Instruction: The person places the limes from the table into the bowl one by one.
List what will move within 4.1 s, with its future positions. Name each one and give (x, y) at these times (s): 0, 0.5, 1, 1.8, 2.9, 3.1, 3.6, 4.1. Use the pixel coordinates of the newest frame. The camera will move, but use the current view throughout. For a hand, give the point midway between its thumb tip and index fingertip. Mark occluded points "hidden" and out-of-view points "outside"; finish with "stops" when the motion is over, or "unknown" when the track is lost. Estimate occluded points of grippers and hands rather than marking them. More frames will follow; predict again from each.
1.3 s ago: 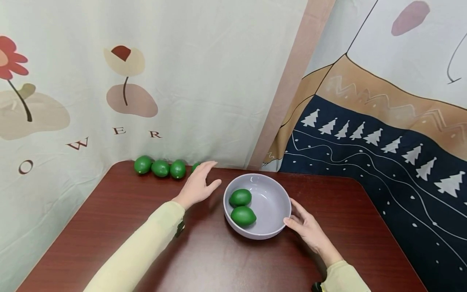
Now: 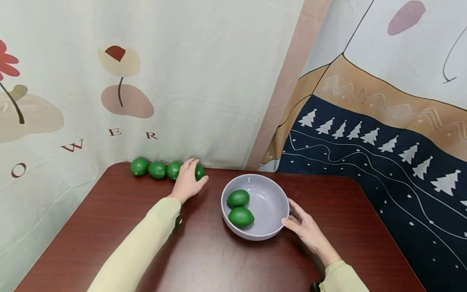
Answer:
green lime: (198, 171) (198, 171) (197, 172) (198, 172) (209, 170) (211, 169) (217, 170) (227, 170)
left hand: (196, 168) (193, 169) (192, 170) (192, 171) (203, 168) (206, 168) (212, 168) (222, 169)

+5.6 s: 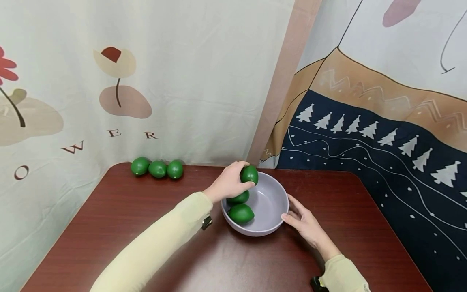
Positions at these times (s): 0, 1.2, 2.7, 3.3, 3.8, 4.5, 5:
green lime: (249, 176) (255, 182) (255, 192) stops
left hand: (246, 175) (251, 182) (251, 192) (250, 192) (248, 187) (239, 183) (231, 180)

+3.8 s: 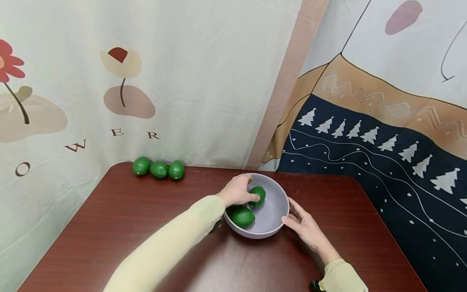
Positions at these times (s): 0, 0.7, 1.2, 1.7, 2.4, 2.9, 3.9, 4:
left hand: (250, 189) (241, 185) (232, 181) (216, 177) (194, 174) (182, 172) (152, 166) (150, 166)

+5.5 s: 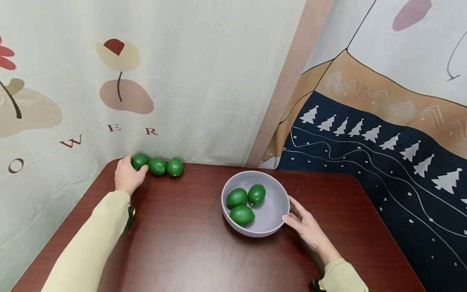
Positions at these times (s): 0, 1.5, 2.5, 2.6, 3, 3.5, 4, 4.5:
green lime: (139, 161) (139, 162) (139, 156) (140, 158) (146, 160) (153, 162) (162, 166) (173, 169)
left hand: (131, 160) (128, 162) (128, 156) (130, 157) (135, 158) (143, 162) (153, 166) (163, 171)

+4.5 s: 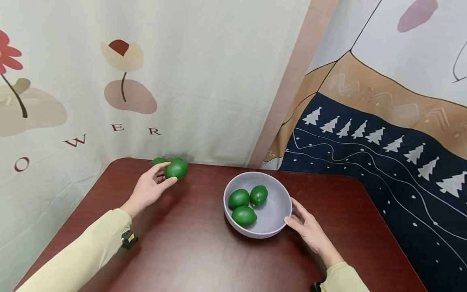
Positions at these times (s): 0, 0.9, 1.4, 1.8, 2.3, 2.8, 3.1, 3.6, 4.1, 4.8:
green lime: (176, 169) (196, 178) (206, 185) (216, 188) (229, 195) (241, 200) (247, 203) (254, 203) (263, 205) (268, 210)
left hand: (166, 170) (186, 179) (197, 185) (207, 190) (221, 195) (234, 201) (240, 203) (247, 203) (255, 204) (262, 209)

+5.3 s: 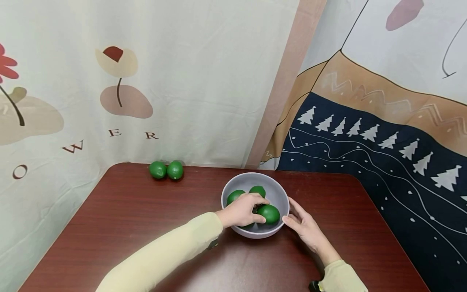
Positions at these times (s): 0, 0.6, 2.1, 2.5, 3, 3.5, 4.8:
left hand: (262, 213) (260, 214) (257, 204) (254, 201) (246, 196) (235, 190) (207, 183)

